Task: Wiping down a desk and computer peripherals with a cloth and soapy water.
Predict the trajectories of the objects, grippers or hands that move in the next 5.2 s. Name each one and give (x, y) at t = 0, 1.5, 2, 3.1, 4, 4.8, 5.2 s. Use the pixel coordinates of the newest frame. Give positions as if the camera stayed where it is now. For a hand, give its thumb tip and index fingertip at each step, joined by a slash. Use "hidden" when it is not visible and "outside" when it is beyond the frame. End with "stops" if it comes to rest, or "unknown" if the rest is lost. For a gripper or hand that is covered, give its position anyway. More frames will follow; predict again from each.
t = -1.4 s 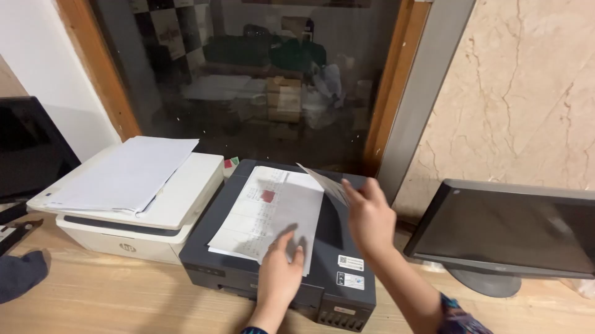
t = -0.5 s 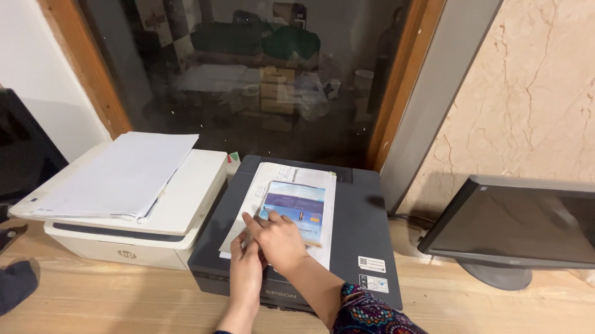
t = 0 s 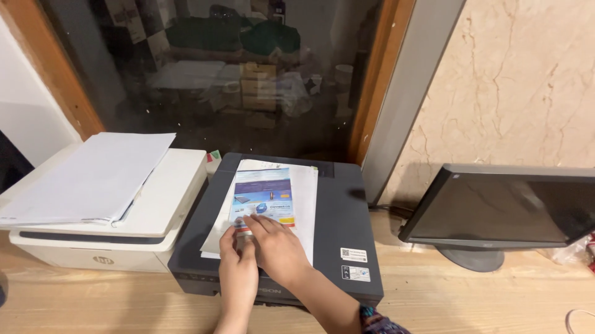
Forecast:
colorful blue brochure: (262, 198) (245, 186) (245, 186) (245, 186) (245, 186) hidden hidden
white charger with cable: hidden outside outside outside (589, 333) outside outside
left hand: (247, 238)/(234, 227) outside/(442, 297) outside/(522, 324) outside outside outside outside
right hand: (254, 244)/(247, 217) outside/(512, 323) outside outside outside outside outside

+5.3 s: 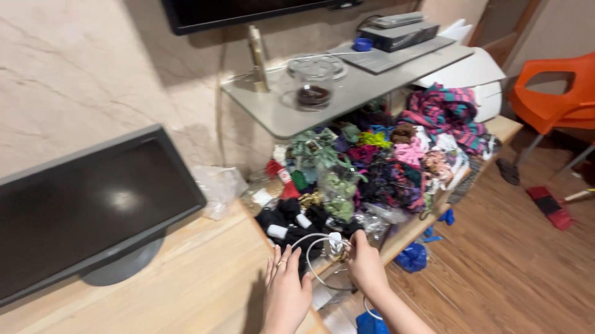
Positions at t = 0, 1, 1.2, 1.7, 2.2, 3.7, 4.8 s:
white charger with cable: (327, 255) (551, 269) (566, 264) (547, 216) (528, 183) (454, 118) (392, 139)
left hand: (307, 275)/(296, 247) (523, 260)/(513, 234) (537, 247)/(526, 221) (524, 194)/(513, 175) (518, 163)/(505, 148) (473, 91)/(461, 80) (455, 99)/(441, 88)
right hand: (348, 246)/(354, 243) outside outside outside (591, 151)/(585, 151) (502, 73)/(495, 76) (434, 97)/(429, 98)

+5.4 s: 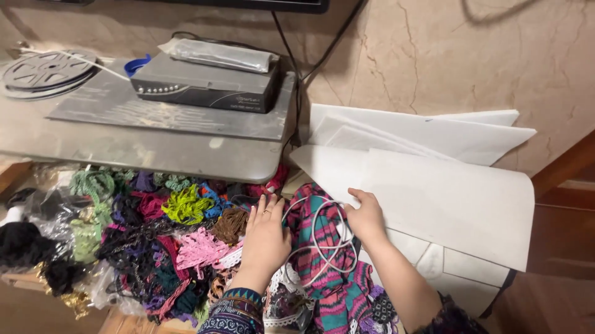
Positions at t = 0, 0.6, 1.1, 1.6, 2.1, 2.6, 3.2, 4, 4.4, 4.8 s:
left hand: (286, 230)/(279, 199) (167, 258)/(155, 226) (1, 317)/outside outside outside outside outside outside outside outside
right hand: (346, 206)/(350, 190) (249, 224)/(256, 206) (164, 240)/(172, 221) (72, 250)/(79, 229) outside outside outside outside outside outside

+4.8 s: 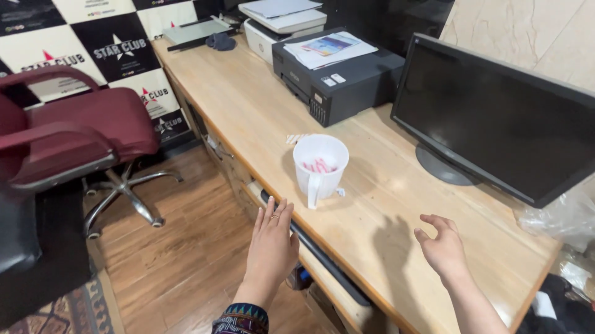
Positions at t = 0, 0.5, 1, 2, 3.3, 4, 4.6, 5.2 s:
white plastic jug: (321, 167) (321, 167) (321, 167) (367, 199) (494, 333) (488, 330) outside outside
left hand: (291, 233)/(289, 205) (295, 178)/(291, 157) (297, 154)/(293, 146) (343, 174)/(358, 168) (471, 289)/(490, 272) (469, 274)/(466, 249) (378, 203)/(387, 189) (298, 163)/(305, 151)
right hand: (418, 229)/(421, 217) (399, 200)/(403, 190) (351, 170)/(360, 171) (383, 210)/(403, 200) outside outside (441, 219)/(454, 211) (321, 159)/(334, 154)

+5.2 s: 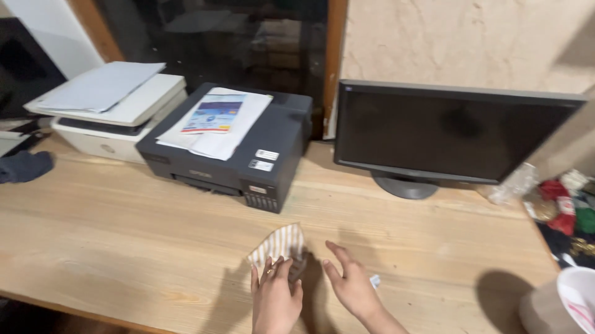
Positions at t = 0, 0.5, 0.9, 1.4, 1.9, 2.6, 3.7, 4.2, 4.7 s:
yellow and white striped cloth: (280, 248) (274, 246) (275, 246) (334, 242) (385, 236) (317, 236) (315, 169) (319, 157) (344, 175)
left hand: (297, 282)/(289, 258) (255, 282)/(244, 254) (248, 280)/(237, 254) (278, 266)/(267, 240) (287, 253)/(279, 227) (289, 229)/(287, 207) (308, 193)/(310, 180) (304, 193)/(308, 178) (306, 197)/(309, 175)
right hand: (326, 262)/(328, 243) (277, 257)/(285, 227) (267, 253)/(273, 231) (332, 251)/(330, 230) (389, 245)/(380, 225) (296, 247)/(294, 231) (300, 173)/(302, 159) (309, 159)/(315, 145) (334, 162)/(344, 164)

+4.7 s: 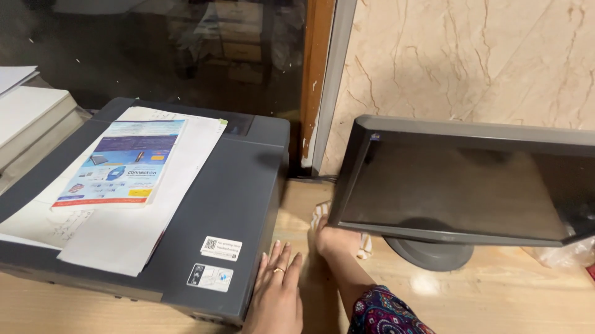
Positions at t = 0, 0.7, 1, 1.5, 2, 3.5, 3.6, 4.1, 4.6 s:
yellow and white striped cloth: (339, 232) (353, 282) (329, 241) (360, 248) (354, 277) (352, 265) (362, 280) (442, 321) outside
folded black and white paper scrap: hidden hidden hidden hidden hidden (386, 279) (397, 294) outside outside
left hand: (294, 293)/(296, 255) (299, 299)/(296, 258) (298, 299)/(296, 261) (297, 304)/(297, 265) (305, 296)/(302, 259) (298, 309)/(299, 272) (301, 316)/(303, 277) outside/(308, 304) outside/(305, 327)
right hand: (325, 217)/(336, 213) (335, 274)/(353, 250) (312, 251)/(316, 222) (339, 231)/(353, 223) (343, 280)/(348, 247) (341, 254)/(359, 235) (351, 266)/(370, 246) (437, 320)/(444, 294) outside

